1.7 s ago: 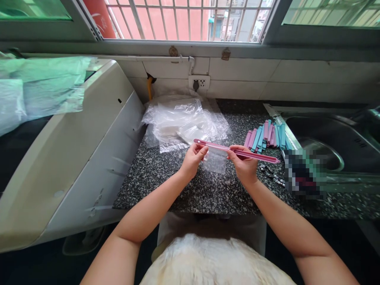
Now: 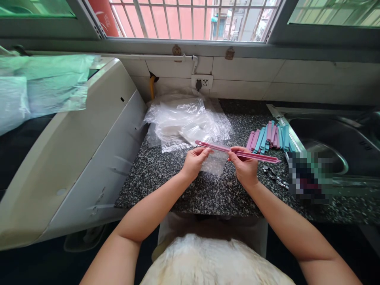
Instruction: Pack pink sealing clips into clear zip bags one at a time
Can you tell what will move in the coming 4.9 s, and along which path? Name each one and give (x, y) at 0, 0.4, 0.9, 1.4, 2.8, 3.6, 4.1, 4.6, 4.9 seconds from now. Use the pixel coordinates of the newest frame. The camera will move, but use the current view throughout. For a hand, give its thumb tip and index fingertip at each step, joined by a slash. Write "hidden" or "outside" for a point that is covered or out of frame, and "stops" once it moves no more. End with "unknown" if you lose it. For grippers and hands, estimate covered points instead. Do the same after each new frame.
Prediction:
pink sealing clip: (232, 151) (231, 151) (232, 151) (231, 153) (228, 151) (221, 151) (216, 152) stops
left hand: (212, 148)/(213, 152) (211, 147)/(212, 152) (211, 147)/(212, 153) (209, 146)/(205, 154) (206, 145)/(200, 148) (207, 147)/(203, 151) (208, 148)/(206, 152) stops
right hand: (228, 152)/(230, 149) (227, 152)/(230, 149) (228, 152)/(230, 149) (227, 153)/(229, 150) (233, 154)/(231, 151) (231, 157)/(231, 153) (228, 159)/(227, 155) stops

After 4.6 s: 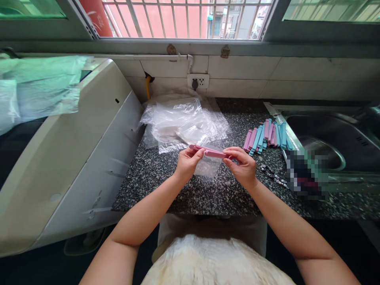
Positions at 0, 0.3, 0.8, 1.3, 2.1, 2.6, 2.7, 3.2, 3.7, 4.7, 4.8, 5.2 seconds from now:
left hand: (205, 150)/(205, 150) (206, 150)/(204, 151) (206, 151)/(204, 152) (204, 153)/(204, 148) (206, 150)/(202, 148) (204, 150)/(201, 148) (204, 150)/(202, 148) (204, 149)/(201, 148) (204, 148)/(201, 149) (214, 156)/(211, 156) stops
right hand: (224, 158)/(222, 154) (223, 159)/(222, 155) (223, 159)/(222, 155) (224, 157)/(224, 154) (224, 157)/(223, 153) (224, 157)/(223, 154) (224, 157)/(223, 154) (223, 157)/(223, 154) (222, 158)/(222, 155) (216, 162)/(215, 162) (215, 162)/(215, 164) (214, 163)/(215, 167)

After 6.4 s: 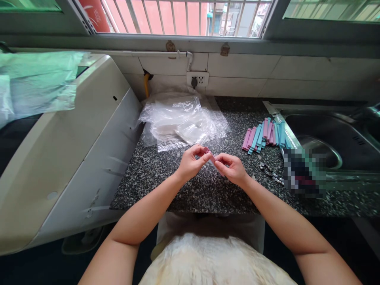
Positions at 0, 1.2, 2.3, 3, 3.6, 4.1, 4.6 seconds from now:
pink sealing clip: (212, 158) (211, 156) (211, 156) (214, 155) (225, 145) (226, 139) (223, 136)
small clear zip bag: (212, 161) (212, 162) (211, 161) (213, 160) (219, 157) (220, 153) (218, 151)
left hand: (212, 154)/(209, 155) (212, 154)/(209, 158) (210, 153)/(208, 157) (208, 152)/(208, 153) (215, 160)/(210, 163) (220, 165)/(215, 168) (217, 160)/(212, 164)

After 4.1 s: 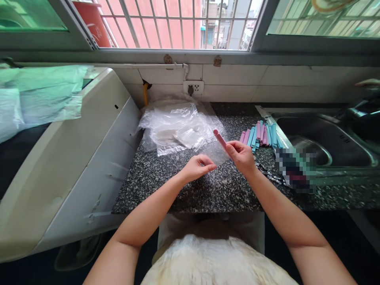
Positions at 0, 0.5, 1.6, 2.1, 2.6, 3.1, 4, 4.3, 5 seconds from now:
pink sealing clip: (221, 140) (219, 137) (245, 108) (245, 109) (245, 111) stops
small clear zip bag: (216, 154) (215, 152) (237, 112) (239, 114) stops
left hand: (217, 166)/(213, 169) (214, 160)/(210, 165) (233, 114)/(232, 118) (234, 115)/(233, 116) (234, 114)/(232, 114) (198, 115)/(198, 117) (193, 145)/(194, 141) (195, 143)/(202, 136) (199, 141)/(205, 139)
right hand: (226, 145)/(225, 149) (224, 141)/(221, 141) (244, 112)/(245, 109) (244, 112)/(246, 113) (243, 107)/(249, 113) (216, 115)/(215, 115) (201, 142)/(204, 138) (204, 140)/(204, 141) (206, 141)/(207, 142)

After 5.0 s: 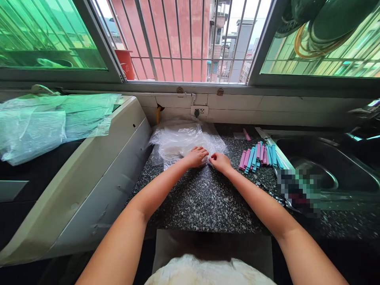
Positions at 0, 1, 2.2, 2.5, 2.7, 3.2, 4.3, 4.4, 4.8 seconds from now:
small clear zip bag: (206, 159) (216, 170) (217, 182) (216, 183) (217, 183) (218, 186) (216, 181) stops
left hand: (203, 158)/(208, 156) (213, 163)/(212, 167) (218, 172)/(217, 174) (219, 174)/(217, 176) (219, 173)/(218, 175) (221, 176)/(219, 177) (219, 171)/(215, 173) stops
right hand: (209, 158)/(210, 159) (222, 164)/(221, 167) (224, 170)/(224, 176) (222, 174)/(223, 180) (221, 174)/(222, 178) (219, 176)/(221, 180) (219, 175)/(222, 178) stops

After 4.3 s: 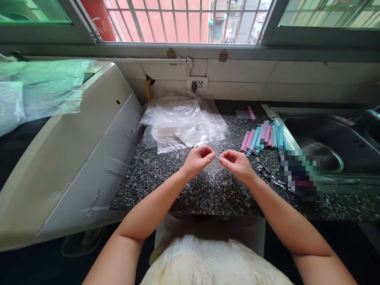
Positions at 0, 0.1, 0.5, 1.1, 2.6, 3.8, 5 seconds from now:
small clear zip bag: (214, 165) (214, 166) (214, 166) (214, 167) (213, 168) (214, 164) (225, 156)
left hand: (218, 154)/(214, 156) (219, 156)/(214, 157) (219, 156)/(214, 157) (221, 157)/(216, 159) (221, 158)/(216, 159) (215, 154)/(212, 157) (220, 161)/(215, 165)
right hand: (218, 159)/(221, 162) (218, 159)/(221, 162) (218, 158)/(220, 161) (218, 158)/(222, 162) (219, 158)/(220, 161) (220, 158)/(222, 160) (230, 145)/(232, 148)

